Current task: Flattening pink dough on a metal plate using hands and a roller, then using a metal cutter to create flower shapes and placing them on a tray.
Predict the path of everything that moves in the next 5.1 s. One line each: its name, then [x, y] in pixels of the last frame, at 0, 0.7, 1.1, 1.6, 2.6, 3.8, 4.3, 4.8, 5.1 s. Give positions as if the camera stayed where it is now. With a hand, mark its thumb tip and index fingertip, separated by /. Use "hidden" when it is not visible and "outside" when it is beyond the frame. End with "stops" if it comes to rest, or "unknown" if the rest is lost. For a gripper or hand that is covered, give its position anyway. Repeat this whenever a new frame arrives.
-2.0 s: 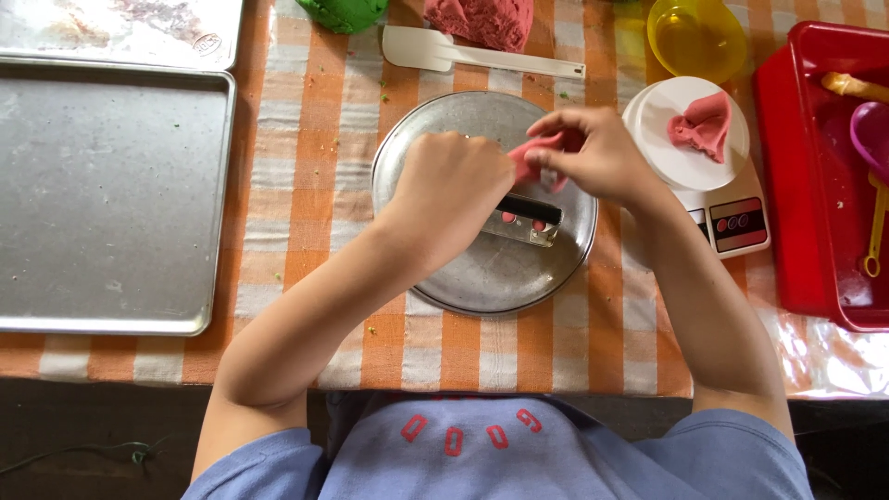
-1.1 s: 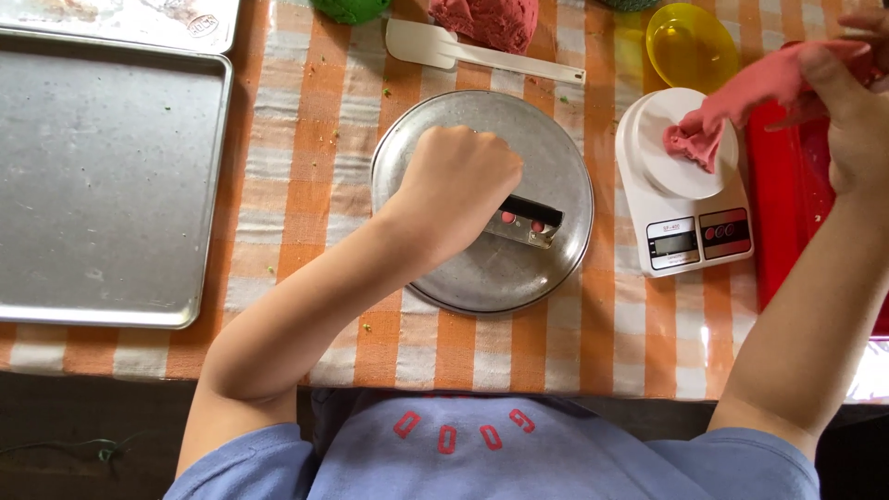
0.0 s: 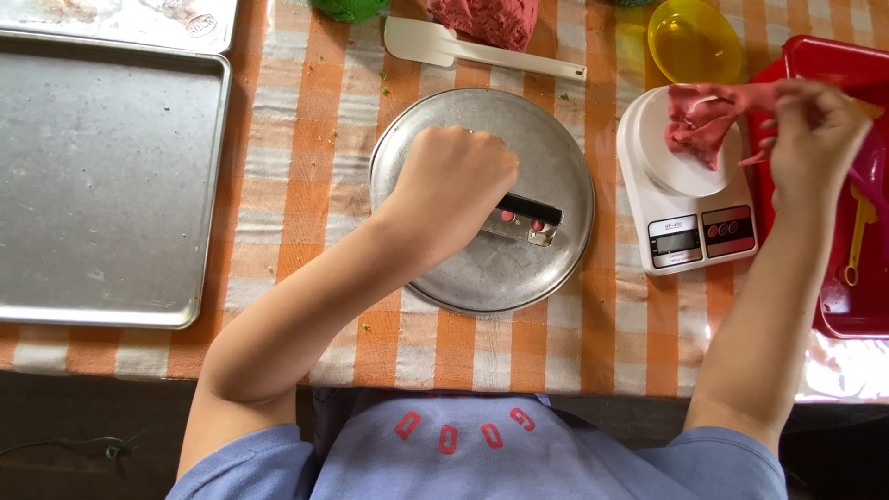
large pink dough scrap: [725, 101] [722, 109] [722, 127] [706, 129] [704, 127] [684, 130] [696, 136] stops
left hand: [428, 185]/[467, 211] [434, 187]/[467, 212] [429, 184]/[467, 211] [431, 182]/[466, 209] [433, 186]/[470, 209] [431, 180]/[463, 208] [458, 189]/[457, 198] [440, 225]/[443, 192] [436, 221]/[445, 178]
right hand: [784, 97]/[771, 91] [751, 119]/[752, 113] [763, 135]/[752, 104] [677, 175]/[729, 108] [702, 123]/[700, 108] [674, 120]/[694, 97] [692, 149]/[689, 100] [524, 255]/[530, 185] [520, 251]/[537, 209]

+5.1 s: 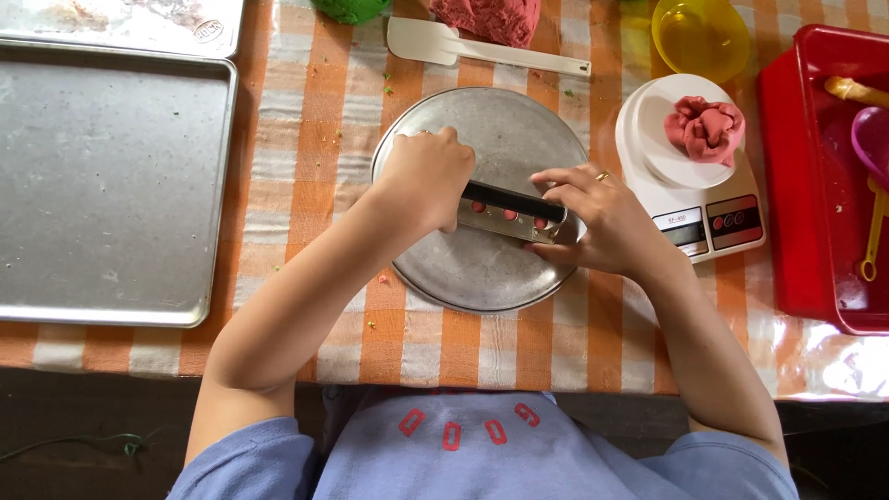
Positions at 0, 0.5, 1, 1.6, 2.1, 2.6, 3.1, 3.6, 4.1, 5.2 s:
metal flower cutter with black handle: [499, 208] [496, 211] [498, 211] [498, 209] [499, 207] [499, 209] [502, 206] [512, 178] [510, 161] [516, 161]
left hand: [441, 220]/[450, 177] [443, 220]/[446, 180] [444, 219]/[445, 183] [444, 222]/[442, 187] [447, 219]/[442, 187] [445, 218]/[442, 190] [441, 215]/[443, 189] [438, 195]/[454, 165] [457, 201]/[452, 176] [473, 212]/[467, 183]
right hand: [526, 249]/[542, 206] [528, 249]/[544, 210] [528, 249]/[543, 209] [530, 249]/[543, 210] [529, 249]/[543, 210] [530, 248]/[542, 207] [530, 245]/[545, 203] [530, 212]/[556, 165] [538, 215]/[547, 186] [541, 203]/[527, 175]

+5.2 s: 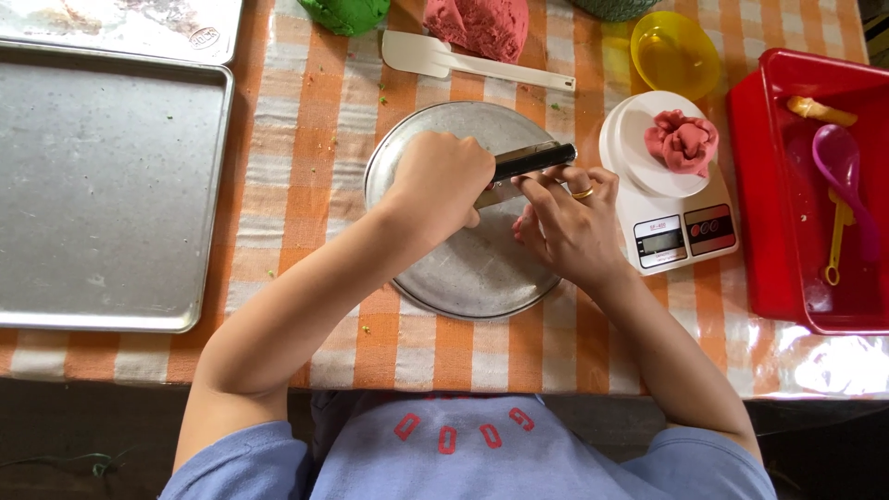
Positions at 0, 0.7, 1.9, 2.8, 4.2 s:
metal flower cutter with black handle: [508, 168] [509, 170] [507, 151] [504, 159] [425, 99]
left hand: [466, 217]/[460, 189] [474, 219]/[469, 187] [465, 202]/[459, 176] [463, 200]/[457, 184] [427, 160]/[382, 116]
right hand: [533, 208]/[519, 181] [529, 209]/[519, 181] [525, 208]/[508, 180] [505, 212]/[478, 184] [521, 210]/[520, 172]

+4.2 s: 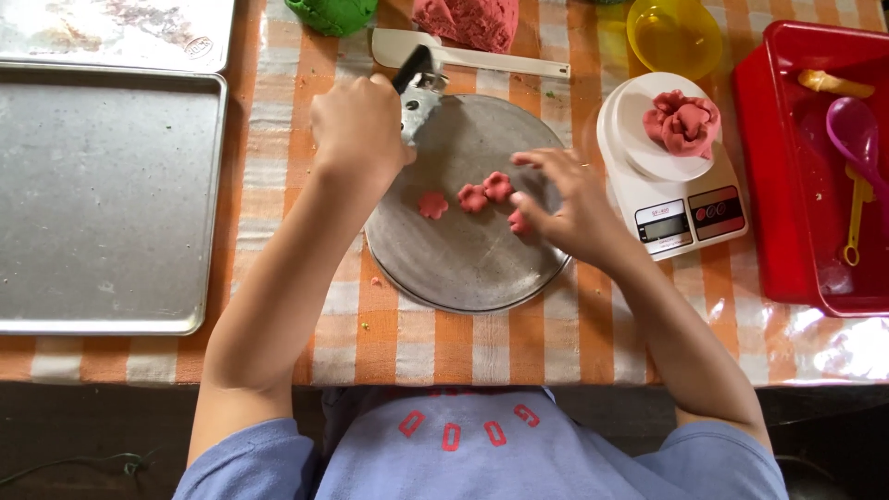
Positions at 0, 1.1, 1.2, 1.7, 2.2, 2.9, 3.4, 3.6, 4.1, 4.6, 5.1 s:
metal flower cutter with black handle: [413, 94] [347, 88] stops
pink dough flower: [497, 186] [498, 170] [448, 143] [180, 100] [195, 99] stops
pink dough flower: [433, 206] [433, 206] [433, 206] [433, 206] [433, 206] [432, 204] [389, 197] [224, 85] [163, 102] stops
pink dough flower: [520, 221] [520, 221] [520, 221] [520, 221] [520, 221] [520, 221] [522, 228] [518, 224] [516, 222] [503, 234] [374, 173]
left hand: [419, 155]/[372, 114] [499, 193]/[512, 165] [451, 168]/[464, 148] [199, 109]/[177, 90] [206, 113]/[196, 83] [442, 209]/[431, 173] [413, 204]/[398, 193] [233, 86]/[234, 77] [165, 91]/[155, 88] [401, 213]/[410, 175] [368, 180]/[381, 170]
right hand: [512, 201]/[511, 162] [532, 188]/[545, 163] [535, 190]/[542, 168] [541, 185]/[544, 168] [549, 178]/[548, 161] [513, 239]/[514, 197] [510, 246]/[512, 216] [505, 246]/[510, 222] [504, 240]/[508, 218] [495, 248]/[501, 223] [486, 240]/[478, 210]

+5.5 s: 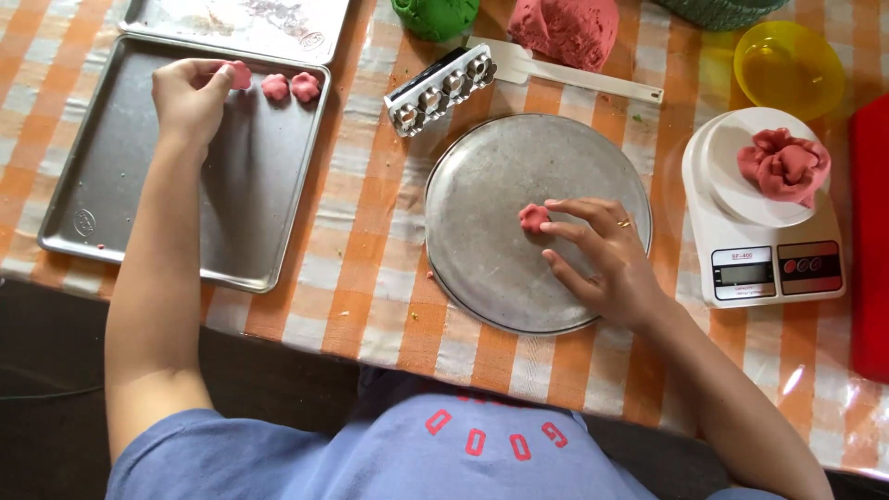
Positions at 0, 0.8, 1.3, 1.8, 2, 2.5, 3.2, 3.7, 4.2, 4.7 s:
pink dough flower: [533, 218] [533, 218] [533, 218] [533, 218] [533, 218] [533, 218] [533, 218] [533, 218] [499, 179] [201, 70]
left hand: [234, 67]/[237, 69] [278, 94]/[266, 83] [278, 96]/[267, 88] [282, 96]/[268, 86] [271, 87]/[240, 55] [253, 81]/[236, 62] [257, 91]/[241, 71] [444, 169]/[448, 149] [484, 186]/[498, 184] [202, 65]/[196, 65]
right hand: [547, 254]/[541, 229] [548, 252]/[541, 232] [550, 251]/[543, 234] [551, 252]/[541, 235] [551, 252]/[543, 236] [552, 252]/[545, 237] [549, 254]/[539, 231] [547, 244]/[552, 204] [547, 253]/[547, 220] [543, 254]/[542, 225]

